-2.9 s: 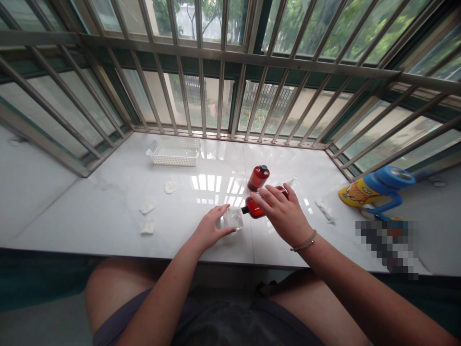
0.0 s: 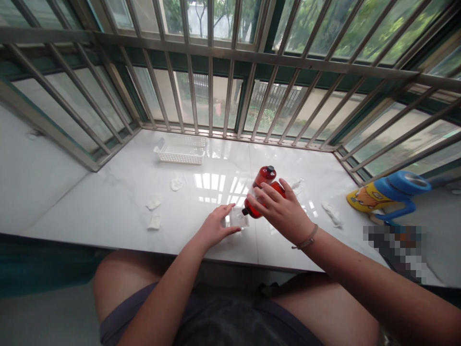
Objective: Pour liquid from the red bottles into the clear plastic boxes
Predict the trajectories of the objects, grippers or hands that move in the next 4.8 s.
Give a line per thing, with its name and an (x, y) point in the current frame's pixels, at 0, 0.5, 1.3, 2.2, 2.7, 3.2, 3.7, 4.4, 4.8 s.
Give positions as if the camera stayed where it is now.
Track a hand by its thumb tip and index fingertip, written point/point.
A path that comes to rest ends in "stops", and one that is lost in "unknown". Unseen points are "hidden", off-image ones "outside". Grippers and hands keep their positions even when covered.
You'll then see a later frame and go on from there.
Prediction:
large red bottle: (259, 203) (259, 202) (265, 210) (286, 229) (278, 231) stops
clear square plastic container: (238, 219) (238, 219) (236, 219) (213, 189) (228, 210) (240, 234) stops
black bottle cap: hidden hidden (307, 230) (307, 230) (307, 230) (304, 231) (307, 229) (296, 225) (295, 223)
left hand: (240, 229)/(237, 204) (240, 230)/(237, 204) (239, 230)/(237, 206) (215, 200)/(204, 178) (230, 219)/(220, 200) (242, 244)/(235, 222) (240, 243)/(233, 221) (281, 261)/(293, 235) (280, 257)/(295, 234)
right hand: (263, 203)/(250, 198) (262, 203)/(249, 198) (267, 216)/(266, 197) (276, 234)/(292, 217) (280, 245)/(292, 221) (300, 233)/(304, 224) (304, 234)/(311, 223) (298, 231)/(300, 213) (297, 228)/(294, 211)

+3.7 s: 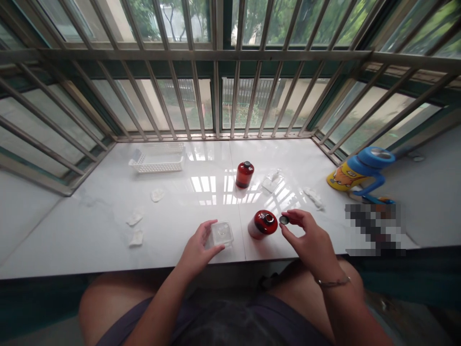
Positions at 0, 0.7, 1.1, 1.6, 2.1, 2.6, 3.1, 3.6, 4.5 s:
black bottle cap: (284, 220) (271, 219) stops
left hand: (223, 245)/(217, 223) (263, 256)/(270, 228) (263, 252)/(273, 227) (259, 247)/(272, 228) (257, 247)/(273, 228) (257, 246)/(274, 228) (256, 246)/(274, 228) (257, 248)/(275, 232) (255, 248)/(271, 230)
right hand: (282, 225)/(288, 213) (273, 224)/(274, 205) (273, 221)/(269, 205) (271, 222)/(275, 206) (272, 222)/(275, 205) (284, 219)/(288, 213) (276, 224)/(283, 208) (268, 221)/(273, 204) (268, 219)/(277, 212)

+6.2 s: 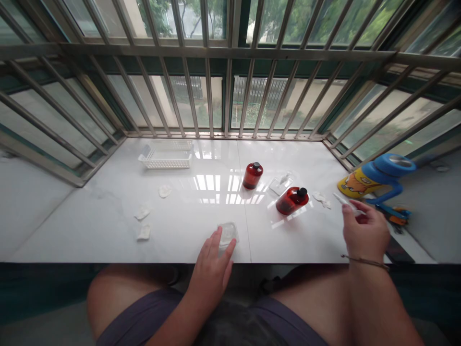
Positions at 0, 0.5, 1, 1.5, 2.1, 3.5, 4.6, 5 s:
white pump dispenser top: (349, 207) (252, 233) (230, 232) stops
left hand: (225, 259)/(235, 242) (225, 259)/(236, 241) (223, 258)/(234, 240) (224, 258)/(233, 242) (223, 259)/(236, 242) (222, 258)/(234, 241) (235, 242)/(220, 219) (234, 241)/(222, 220)
right hand: (346, 206)/(351, 202) (251, 240)/(256, 224) (233, 236)/(233, 221) (233, 242)/(234, 220) (243, 248)/(243, 223) (231, 235)/(235, 219) (323, 199)/(324, 195) (327, 199)/(328, 201)

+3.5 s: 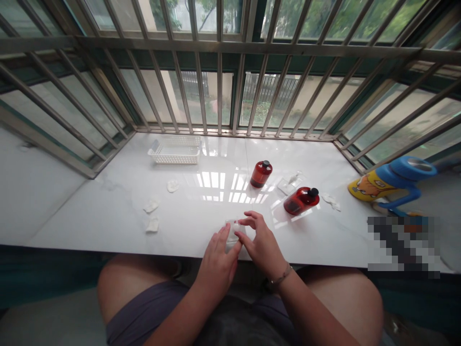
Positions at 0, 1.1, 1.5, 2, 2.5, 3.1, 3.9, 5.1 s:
clear square plastic container: (235, 235) (235, 232) (236, 232) (236, 231) (234, 230) (185, 237) (172, 239) hidden
white pump dispenser top: (236, 228) (235, 228) (236, 227) (236, 226) (235, 224) (182, 233) (167, 238) hidden
small white wipe: (332, 202) (333, 199) (336, 201) (248, 230) (239, 216) (236, 213) (259, 225) (216, 207)
left hand: (229, 254)/(242, 238) (242, 238)/(227, 215) (241, 238)/(230, 216) (242, 238)/(232, 217) (240, 239)/(232, 217) (191, 245)/(176, 226) (180, 244)/(162, 227) unknown
right hand: (239, 231)/(244, 215) (333, 200)/(334, 196) (337, 200)/(338, 203) (253, 235)/(244, 228) (243, 217)/(238, 217) (239, 215)/(236, 218) (265, 225)/(262, 226) (220, 214)/(217, 215)

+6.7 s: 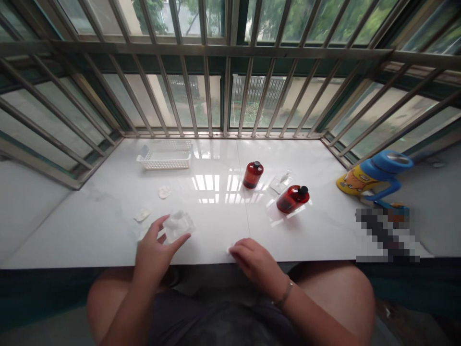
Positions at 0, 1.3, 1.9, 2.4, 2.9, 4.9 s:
large red bottle: (292, 200) (292, 200) (292, 200) (292, 200) (292, 200) (282, 185)
clear square plastic container: (178, 228) (263, 198) stops
black bottle cap: (303, 190) (303, 190) (303, 190) (303, 190) (303, 190) (292, 173)
white pump dispenser top: (174, 224) (264, 187) stops
small white wipe: (230, 250) (321, 205) (321, 205) (321, 205) (321, 205) hidden
small red bottle with black cap: (253, 175) (253, 175) (248, 173) (196, 200) (189, 215) (193, 214)
clear plastic container with pump: (279, 184) (279, 184) (280, 181) (247, 189) (227, 220) (229, 219)
left hand: (186, 230)/(169, 218) (258, 186)/(247, 177) (256, 178)/(248, 164) (207, 206)/(194, 189) (197, 221)/(177, 201) unknown
right hand: (235, 256)/(228, 255) (323, 180)/(320, 178) (286, 168)/(289, 169) (253, 185)/(252, 180) (237, 207)/(237, 200) (287, 172)/(291, 170)

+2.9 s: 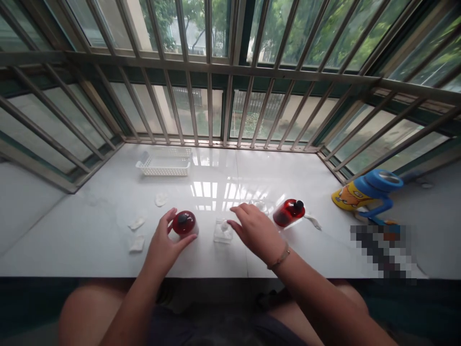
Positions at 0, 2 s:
large red bottle: (288, 213) (278, 200)
black bottle cap: (299, 205) (288, 188)
right hand: (233, 220)/(234, 213) (284, 186)/(288, 184)

